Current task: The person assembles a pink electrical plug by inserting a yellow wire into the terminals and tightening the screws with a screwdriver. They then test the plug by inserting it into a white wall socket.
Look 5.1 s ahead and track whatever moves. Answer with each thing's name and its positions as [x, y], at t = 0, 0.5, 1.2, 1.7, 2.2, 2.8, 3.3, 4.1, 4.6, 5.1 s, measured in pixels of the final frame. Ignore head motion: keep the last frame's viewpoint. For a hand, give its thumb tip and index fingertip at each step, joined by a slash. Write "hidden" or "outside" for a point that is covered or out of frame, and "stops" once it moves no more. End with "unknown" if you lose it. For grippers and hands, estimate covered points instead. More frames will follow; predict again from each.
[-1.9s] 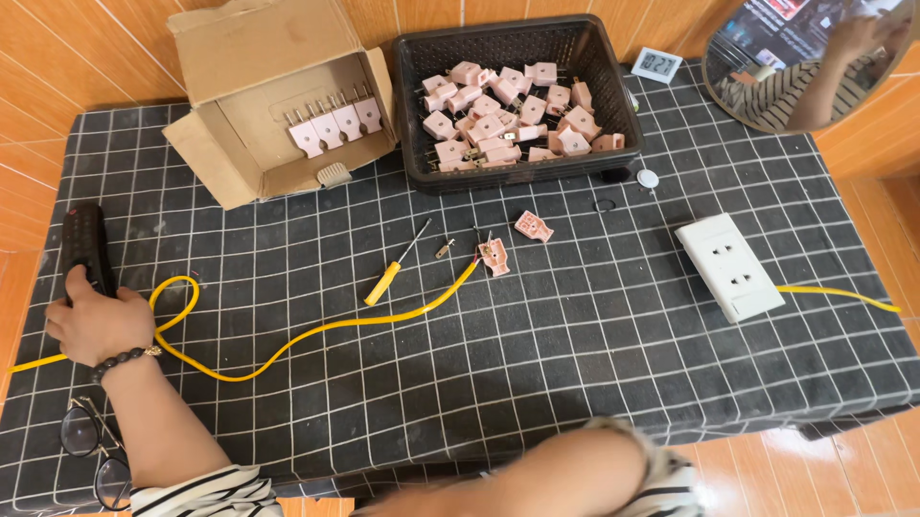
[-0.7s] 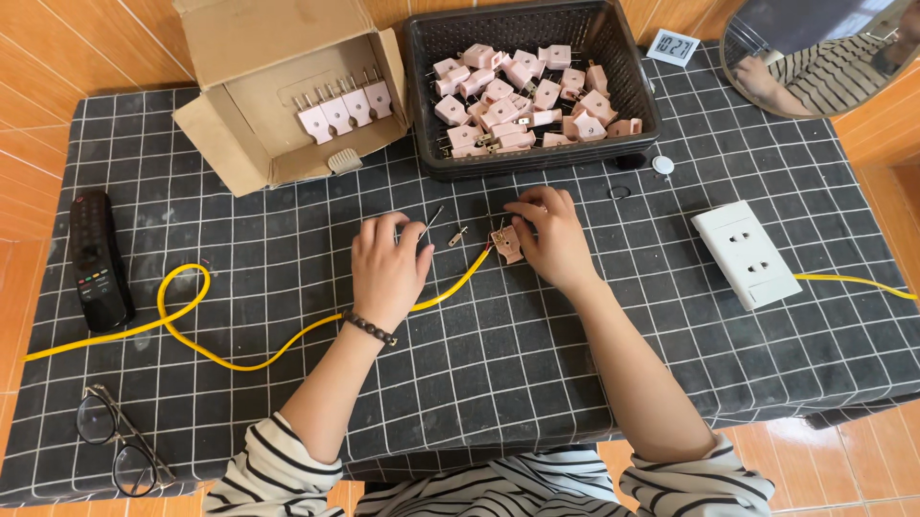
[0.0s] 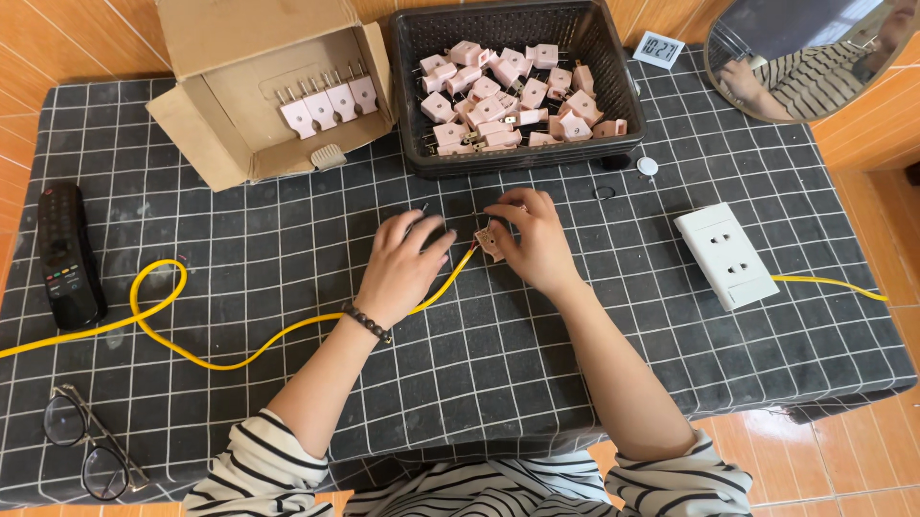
small metal plug pin: [448, 240] [454, 244] [455, 246] [484, 230] [509, 216] [491, 227] [492, 228] [482, 231] stops
left hand: [441, 256]/[450, 237] [442, 257]/[445, 248] [438, 252]/[445, 248] [423, 257]/[432, 242] [386, 258]/[393, 229] [406, 257]/[409, 239] [403, 258]/[408, 241] [402, 253]/[406, 238] [397, 251]/[409, 241] [397, 245]/[406, 240]
right hand: [494, 223]/[488, 213] [492, 220]/[484, 212] [470, 241]/[462, 233] [474, 256]/[459, 255] [519, 210]/[508, 202] [505, 220]/[499, 215] [501, 226]/[497, 222] [485, 233]/[483, 228] [489, 228]/[488, 223] [487, 227]/[484, 221]

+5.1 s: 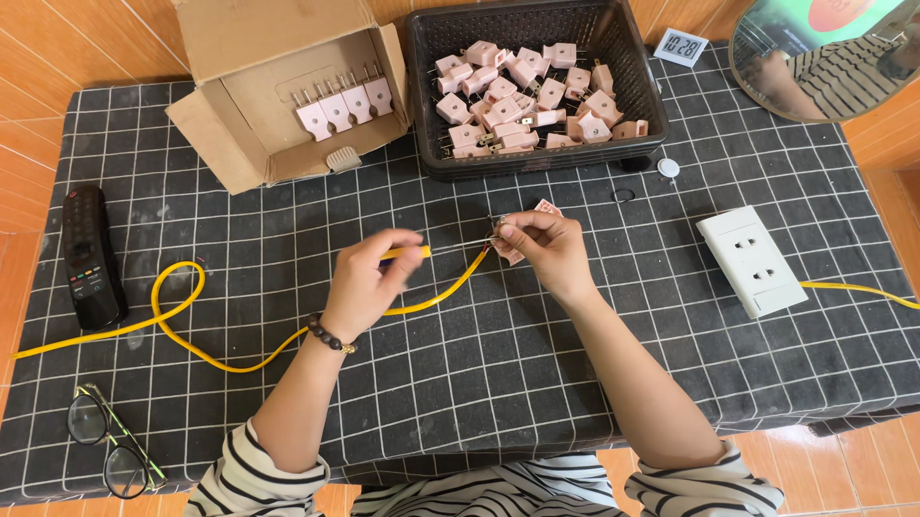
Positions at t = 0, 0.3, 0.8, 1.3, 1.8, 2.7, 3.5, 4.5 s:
yellow-handled screwdriver: [423, 251] [422, 259] [396, 233] [400, 243] stops
small metal plug pin: [497, 228] [497, 230] [505, 225] [505, 229] [507, 226] [509, 228] [529, 219] [516, 229]
left hand: [411, 247]/[419, 242] [409, 243]/[418, 253] [394, 238]/[390, 229] [407, 251]/[405, 237] [126, 242]/[68, 228] [143, 290]/[83, 256] [470, 296]/[478, 273] [473, 290]/[499, 254]
right hand: [501, 229]/[498, 223] [498, 231]/[497, 224] [512, 215]/[512, 214] [509, 222]/[509, 219] [515, 221]/[513, 220] [516, 222]/[512, 222] [532, 211]/[530, 208] [530, 218]/[523, 216]

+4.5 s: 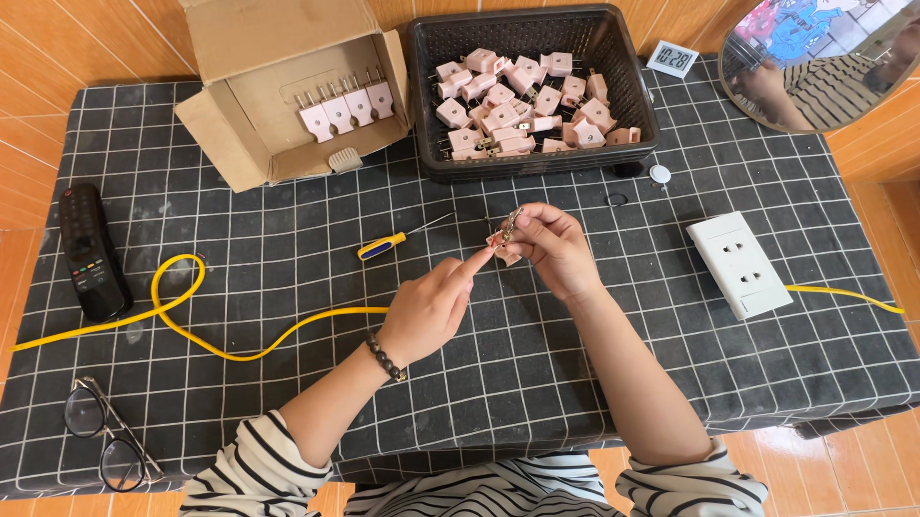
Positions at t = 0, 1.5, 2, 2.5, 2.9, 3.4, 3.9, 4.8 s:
small metal plug pin: [507, 227] [509, 242] [509, 244] [509, 247] [509, 249] [507, 241] stops
left hand: [464, 285]/[490, 250] [457, 286]/[486, 259] [457, 286]/[484, 260] [452, 288]/[482, 263] [454, 288]/[480, 263] [391, 262]/[395, 233] [386, 246]/[398, 226] [403, 245]/[403, 227]
right hand: [521, 216]/[514, 214] [514, 226]/[507, 225] [516, 233]/[501, 225] [513, 233]/[501, 227] [511, 237]/[500, 226] [511, 231]/[502, 220] stops

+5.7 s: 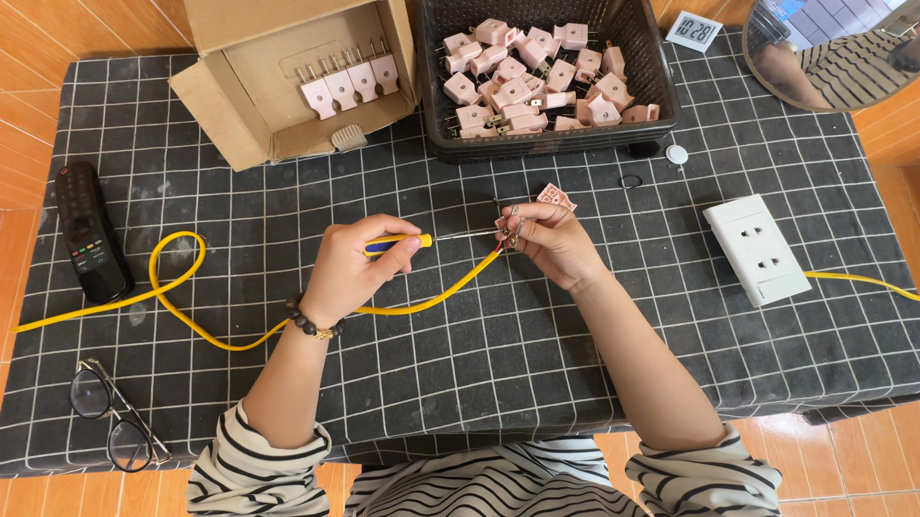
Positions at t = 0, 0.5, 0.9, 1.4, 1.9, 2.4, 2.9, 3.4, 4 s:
yellow-handled screwdriver: [423, 240] [421, 239] [419, 239] [427, 232] [433, 233] [431, 235] [432, 232] [403, 232] [401, 232]
small metal plug pin: [513, 234] [508, 237] [511, 236] [518, 226] [511, 225] [520, 223] [523, 217] [519, 216] [509, 176]
long yellow cable: [319, 309] [317, 311] [317, 311] [323, 306] [323, 306] [324, 304] [328, 298] stops
left hand: [415, 240]/[420, 236] [414, 239]/[419, 228] [414, 233]/[419, 225] [431, 237]/[440, 228] [424, 239]/[439, 239] [417, 233]/[428, 227] [429, 238]/[436, 222] [414, 237]/[412, 218] [458, 257]/[464, 247]
right hand: [513, 218]/[505, 207] [502, 223]/[501, 210] [506, 219]/[505, 207] [510, 216]/[509, 204] [498, 218]/[500, 206] [499, 219]/[503, 210] [512, 205]/[514, 196] [521, 195]/[517, 187] [568, 193]/[580, 175]

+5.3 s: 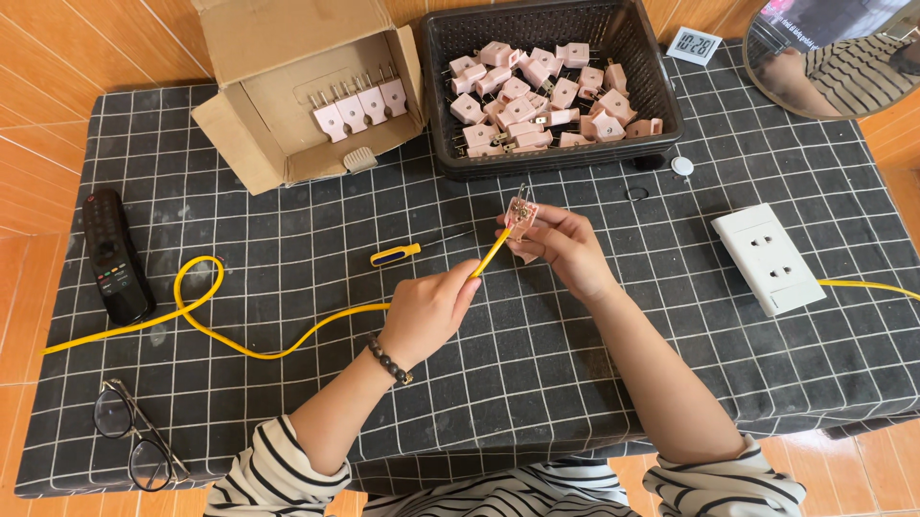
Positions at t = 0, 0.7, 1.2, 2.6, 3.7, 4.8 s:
small metal plug pin: [523, 205] [524, 212] [522, 213] [482, 256] [476, 271] [476, 274]
long yellow cable: [344, 312] [344, 313] [345, 319] [323, 358] [316, 368] [317, 370]
pink plug casing half: [520, 217] [522, 223] [518, 227] [473, 272] [471, 288] [472, 292]
left hand: [475, 283]/[481, 264] [476, 287]/[481, 269] [479, 293]/[498, 263] [463, 258]/[468, 243] [467, 270]/[469, 268] [467, 267]/[468, 265]
right hand: [526, 228]/[513, 206] [514, 226]/[513, 210] [519, 218]/[511, 213] [470, 265]/[462, 258] [464, 287]/[459, 279] [469, 276]/[459, 282]

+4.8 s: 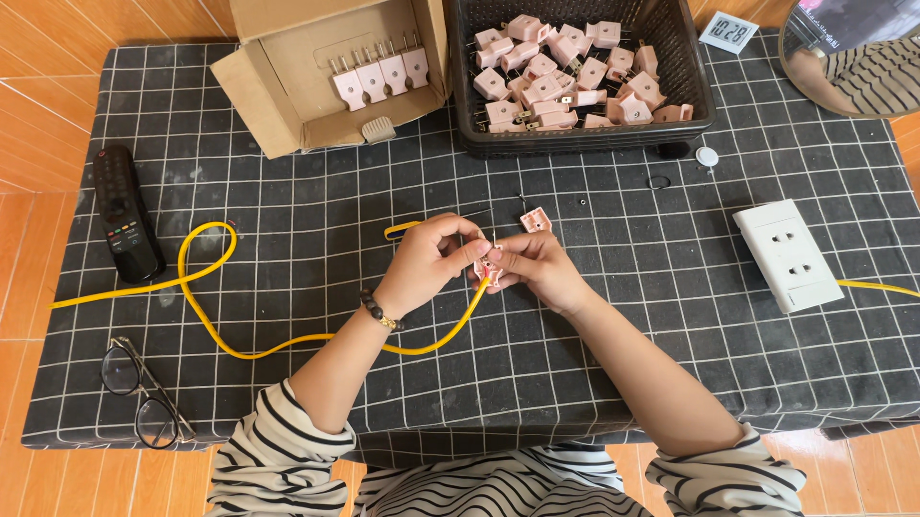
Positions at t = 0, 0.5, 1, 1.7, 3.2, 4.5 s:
small metal plug pin: [492, 250] [494, 245] [492, 247] [491, 252] [494, 248] [515, 227]
pink plug casing half: [489, 267] [488, 266] [487, 266] [487, 270] [488, 269] [504, 238]
left hand: [484, 243]/[484, 241] [486, 238]/[490, 238] [490, 239]/[492, 234] [486, 241]/[488, 243] [489, 245]/[490, 233] [498, 257]/[502, 229]
right hand: [485, 252]/[474, 258] [485, 252]/[472, 259] [487, 254]/[471, 257] [482, 256]/[473, 267] [479, 260]/[474, 260] [495, 232]/[490, 235]

